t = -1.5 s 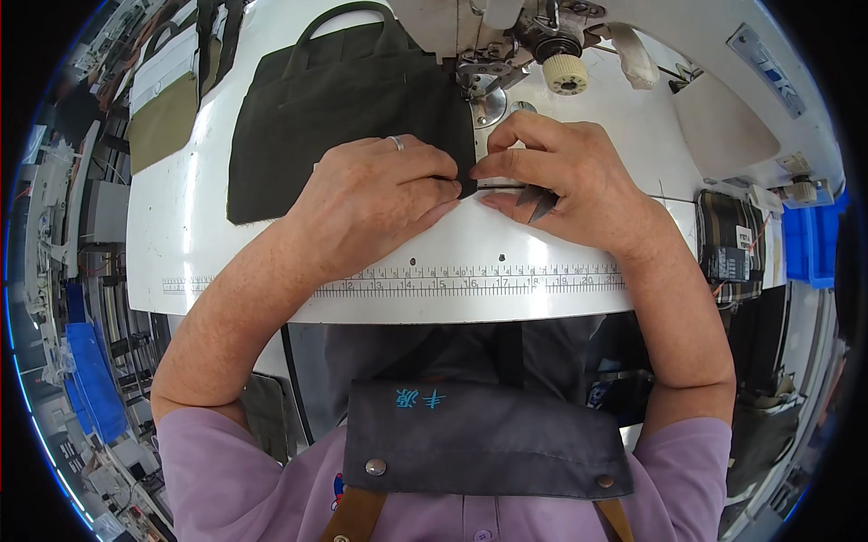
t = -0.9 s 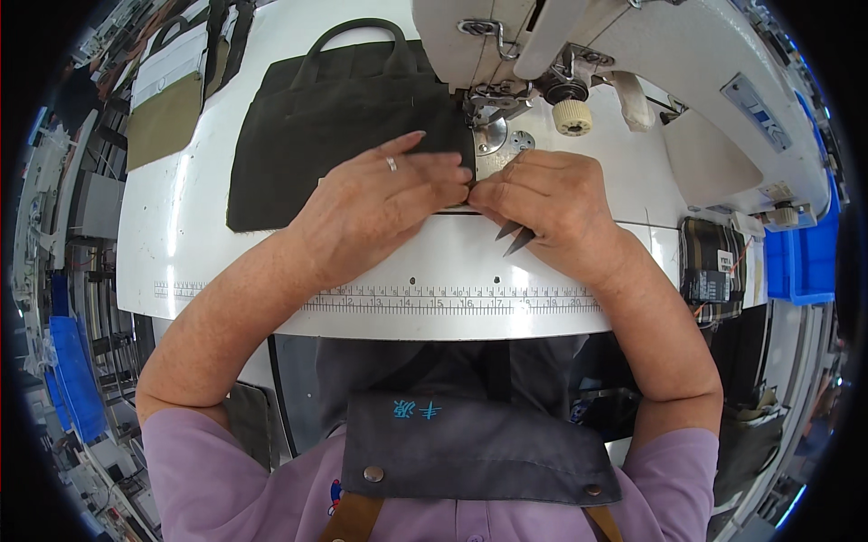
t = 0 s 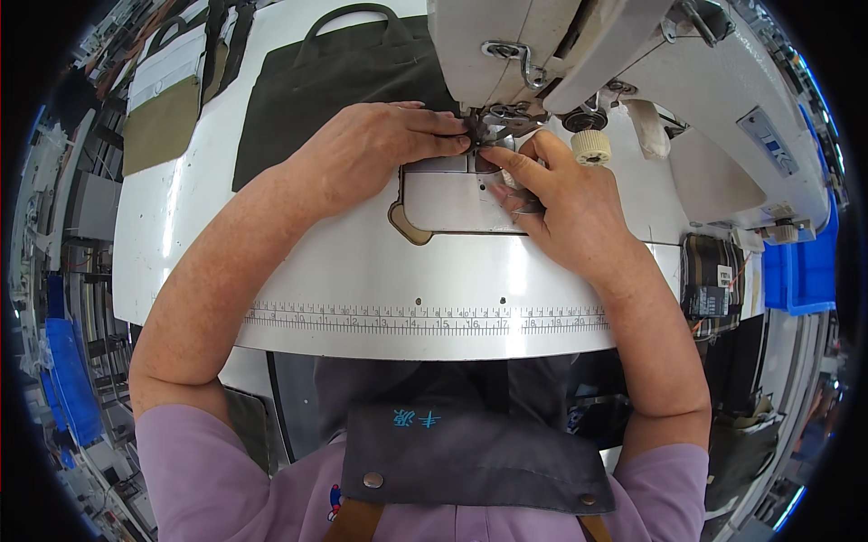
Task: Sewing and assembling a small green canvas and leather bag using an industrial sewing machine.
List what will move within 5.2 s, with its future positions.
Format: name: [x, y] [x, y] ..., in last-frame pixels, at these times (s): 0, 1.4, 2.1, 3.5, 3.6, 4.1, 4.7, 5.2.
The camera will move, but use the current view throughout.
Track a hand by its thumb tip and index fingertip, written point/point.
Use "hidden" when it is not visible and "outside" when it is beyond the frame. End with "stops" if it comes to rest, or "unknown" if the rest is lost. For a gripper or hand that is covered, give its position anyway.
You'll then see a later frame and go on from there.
dark green canvas bag with olive and white lining: [353, 92] [356, 237] [371, 254] [378, 275] [381, 266] [368, 241] [360, 150] [356, 96]
black scissors with orange cord: [523, 199] [527, 190] [565, 132] [605, 177] stops
left hand: [401, 150]/[459, 137] [466, 195]/[462, 142] [492, 263]/[473, 168] [430, 364]/[458, 341] [433, 370]/[459, 345] [458, 298]/[478, 235] [455, 184]/[470, 143] [441, 149]/[450, 129]
right hand: [504, 197]/[495, 158] [511, 187]/[502, 156] [550, 146]/[565, 118] [492, 367]/[489, 355] [492, 370]/[490, 361] [496, 356]/[492, 349] [497, 250]/[508, 244] [483, 185]/[487, 178]

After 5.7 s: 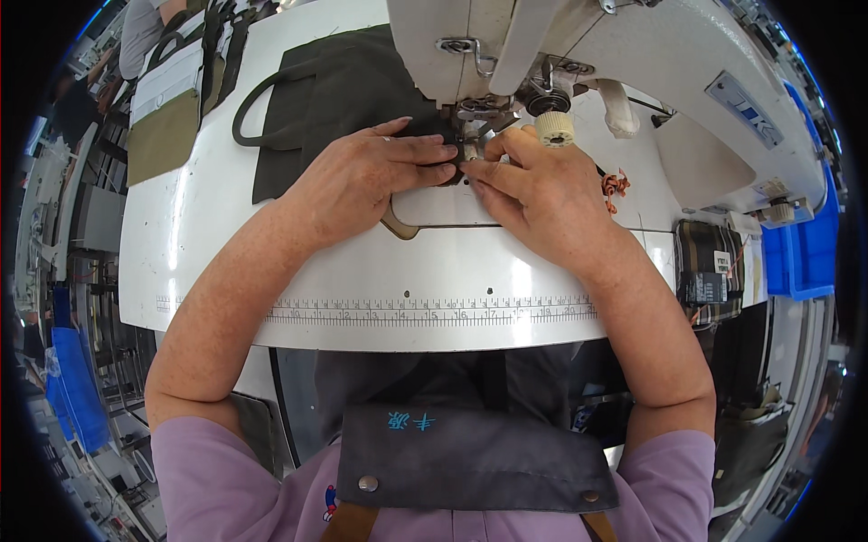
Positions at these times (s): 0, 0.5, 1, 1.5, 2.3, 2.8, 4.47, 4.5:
dark green canvas bag with olive and white lining: [346, 108] [342, 104] [330, 125] [301, 116] [342, 239] [344, 241] [347, 229] [345, 228]
left hand: [392, 173]/[452, 168] [401, 158]/[452, 141] [404, 181]/[450, 143] [423, 163]/[452, 136] [452, 203]/[455, 155] [454, 198]/[451, 150] [426, 256]/[452, 203] [425, 264]/[453, 206]
right hand: [480, 183]/[477, 173] [485, 174]/[481, 155] [483, 179]/[479, 159] [488, 170]/[482, 147] [486, 170]/[478, 155] [485, 171]/[477, 154] [482, 225]/[477, 215] [483, 225]/[478, 215]

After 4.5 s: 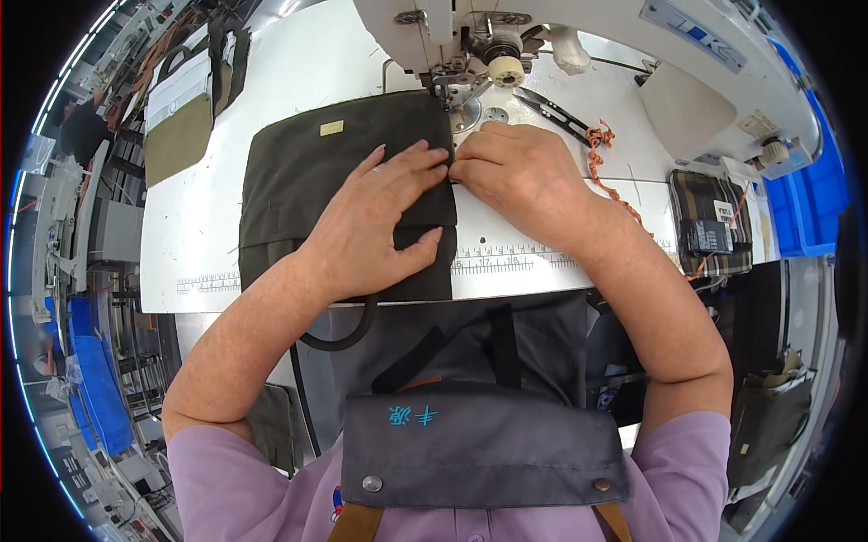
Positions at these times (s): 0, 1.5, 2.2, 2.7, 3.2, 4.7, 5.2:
dark green canvas bag with olive and white lining: [347, 196] [345, 142] [347, 146] [343, 128] [336, 111] [209, 321] [183, 414]
left hand: [423, 226]/[444, 169] [421, 153]/[437, 139] [430, 185]/[439, 143] [428, 154]/[436, 117] [426, 134]/[427, 105] [119, 400]/[130, 384] [162, 475]/[162, 463]
right hand: [474, 186]/[469, 177] [471, 181]/[472, 168] [474, 182]/[469, 151] [473, 167]/[471, 133] [480, 159]/[471, 127] [538, 116]/[529, 103] [548, 93]/[540, 80]

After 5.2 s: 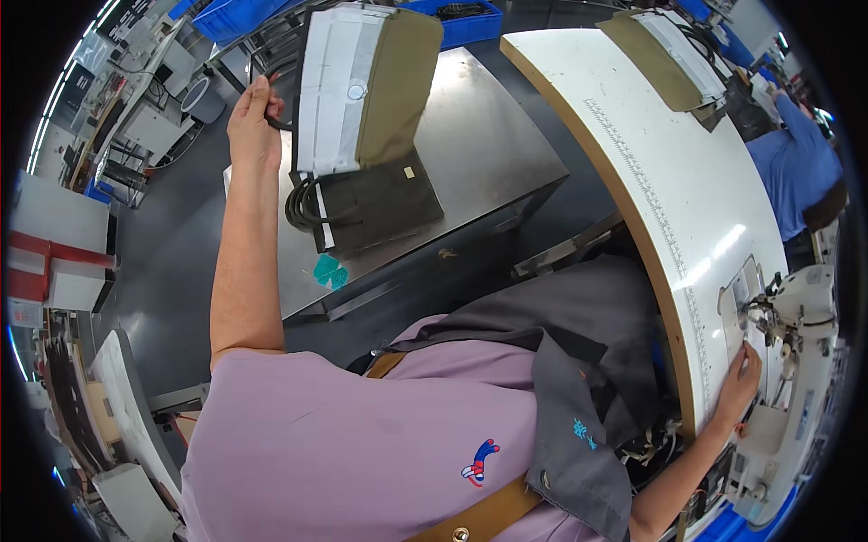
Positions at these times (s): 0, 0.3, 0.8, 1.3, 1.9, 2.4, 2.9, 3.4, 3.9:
dark green canvas bag with olive and white lining: [364, 92] [375, 112] [403, 173] stops
left hand: [260, 75]/[273, 72] [275, 97]/[290, 98] [376, 139]/[374, 141] outside outside outside [661, 506]/[704, 482] [694, 117]/[696, 82] [685, 79]/[672, 68]
right hand: [743, 351]/[746, 342] [744, 354]/[747, 346] [740, 359]/[744, 348] [726, 335]/[727, 328] [717, 338]/[718, 332] [722, 328]/[723, 326] [720, 345]/[729, 335] [720, 355]/[732, 339] [721, 363]/[730, 345]

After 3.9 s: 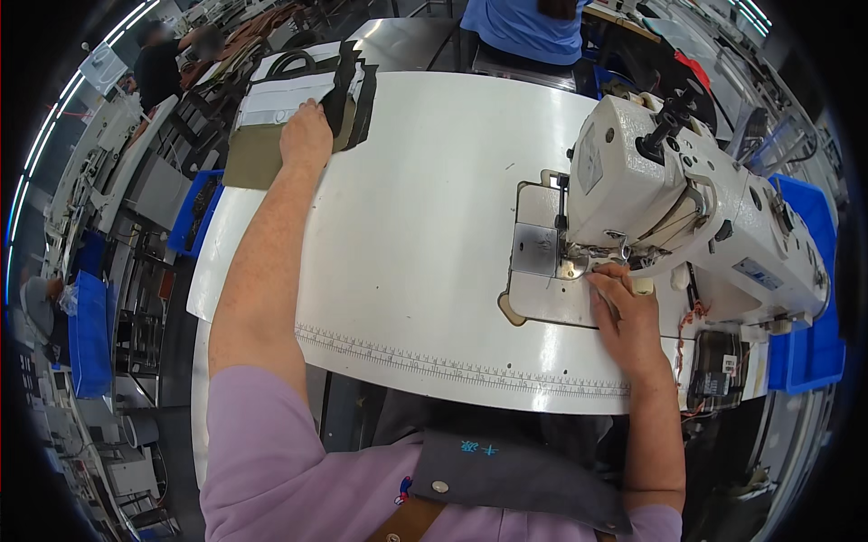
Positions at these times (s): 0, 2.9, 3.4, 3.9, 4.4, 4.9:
dark green canvas bag with olive and white lining: [278, 130] [426, 341] [426, 334] [418, 319] [446, 354] [448, 351]
left hand: [317, 107]/[305, 110] [508, 401]/[507, 341] [447, 365]/[468, 331] [312, 271]/[314, 247] [530, 333]/[518, 305] [525, 341]/[499, 323]

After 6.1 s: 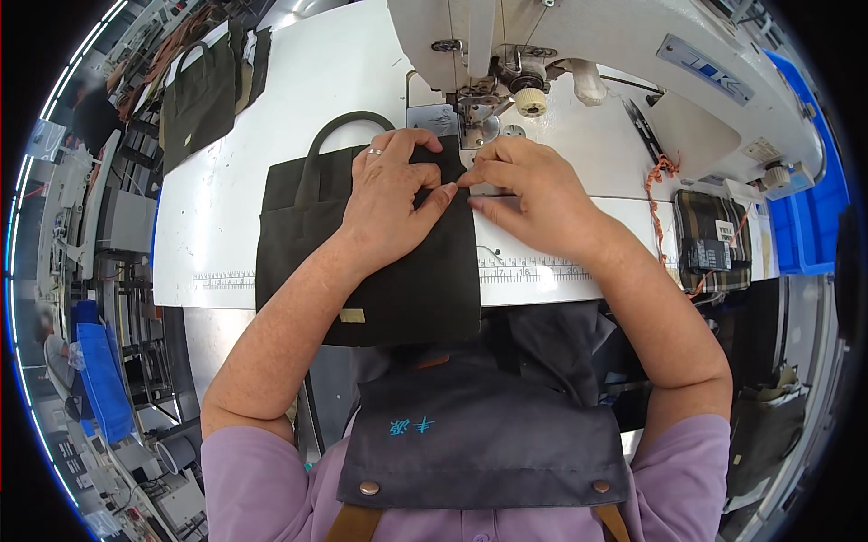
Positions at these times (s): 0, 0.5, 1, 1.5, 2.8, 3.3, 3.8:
dark green canvas bag with olive and white lining: [369, 244] [369, 244] [370, 244] [366, 243] [376, 209] [373, 203] [376, 189]
left hand: [447, 193]/[425, 203] [445, 193]/[426, 199] [440, 193]/[420, 193] [426, 208]/[449, 188] [460, 191]/[460, 151] [463, 182]/[456, 146] [464, 167]/[460, 130]
right hand: [473, 194]/[479, 185] [489, 196]/[485, 169] [482, 203]/[475, 191] [484, 200]/[478, 186] [491, 182]/[486, 150] [505, 151]/[486, 130] [495, 159]/[481, 133]

